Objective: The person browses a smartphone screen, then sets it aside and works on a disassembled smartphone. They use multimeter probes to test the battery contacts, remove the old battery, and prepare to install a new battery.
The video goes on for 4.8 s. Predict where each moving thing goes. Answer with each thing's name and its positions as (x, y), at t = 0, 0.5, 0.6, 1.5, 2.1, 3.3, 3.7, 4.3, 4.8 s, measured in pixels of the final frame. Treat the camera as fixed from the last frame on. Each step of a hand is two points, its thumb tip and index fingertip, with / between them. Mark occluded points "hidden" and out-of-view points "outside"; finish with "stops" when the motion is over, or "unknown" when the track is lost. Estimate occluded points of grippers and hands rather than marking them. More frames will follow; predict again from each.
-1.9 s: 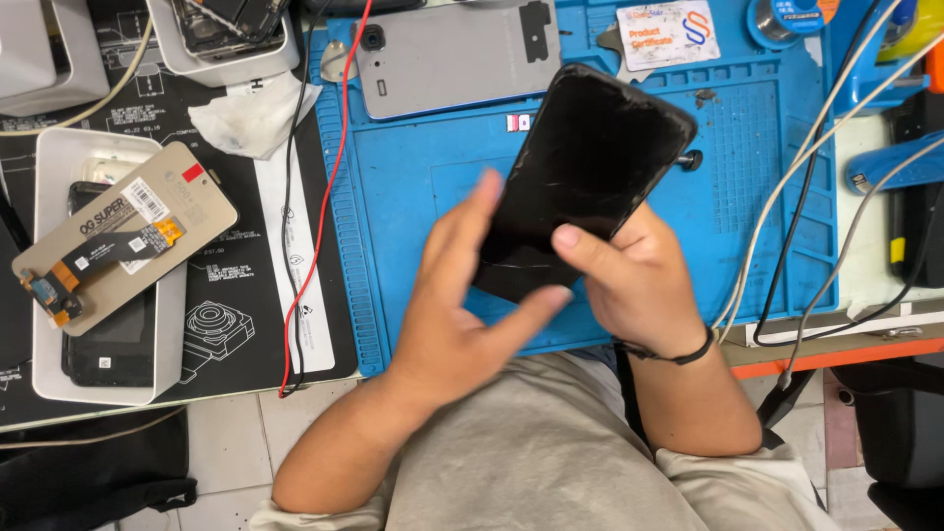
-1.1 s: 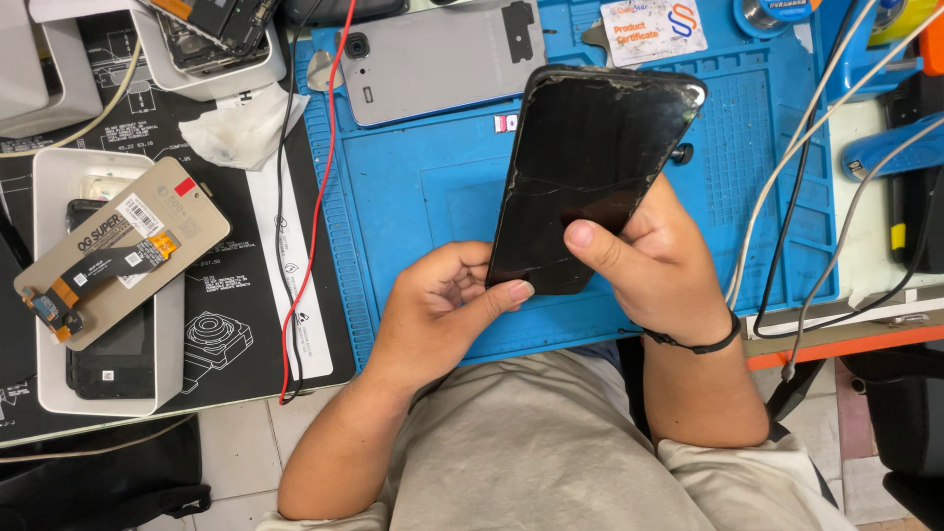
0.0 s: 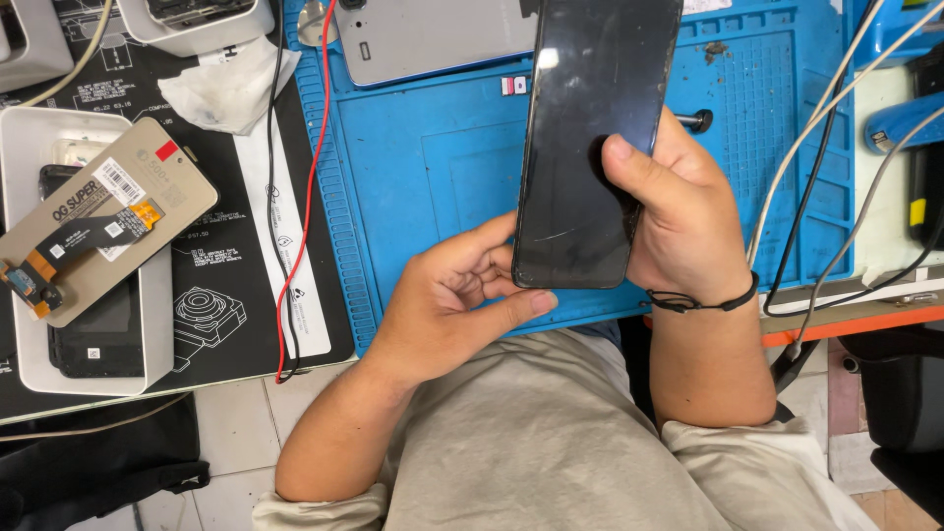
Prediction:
black smartphone with cracked screen and open back: (594, 136) (499, 212) (495, 218) (502, 215) stops
left hand: (544, 307)/(538, 205) (436, 262)/(364, 140) (467, 289)/(391, 153) (481, 317)/(450, 213) (725, 458)/(768, 389) (723, 492)/(713, 431) outside/(640, 488) (494, 261)/(442, 201) (494, 292)/(468, 264)
right hand: (612, 143)/(587, 81) (521, 226)/(475, 176) (501, 237)/(460, 197) (475, 216)/(456, 201) (443, 211)/(440, 195) unknown

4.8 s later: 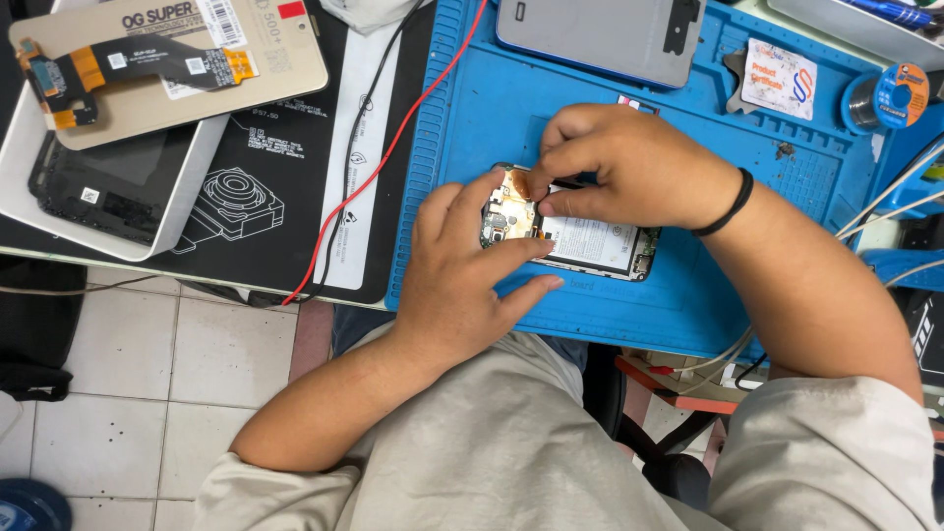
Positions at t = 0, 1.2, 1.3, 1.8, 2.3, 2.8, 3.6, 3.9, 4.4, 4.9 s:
gold-backed replacement screen with flex cable: (170, 62) (170, 62) (170, 62) (170, 62) (170, 62) (358, 84) (702, 214) (733, 206) (791, 283) (755, 281)
left hand: (555, 286)/(543, 249) (553, 284)/(539, 252) (554, 284)/(538, 252) (550, 289)/(535, 248) (540, 286)/(524, 246) (519, 329)/(500, 284) (679, 276)/(691, 99) (715, 263)/(725, 165) (592, 175)/(594, 170) (590, 262)/(587, 215)
right hand: (544, 217)/(533, 201) (549, 219)/(524, 194) (551, 220)/(523, 196) (543, 225)/(524, 200) (287, 142)/outside (465, 160)/outside (752, 328)/(822, 216) (673, 286)/(682, 263) (755, 297)/(818, 208) (722, 336)/(747, 225)

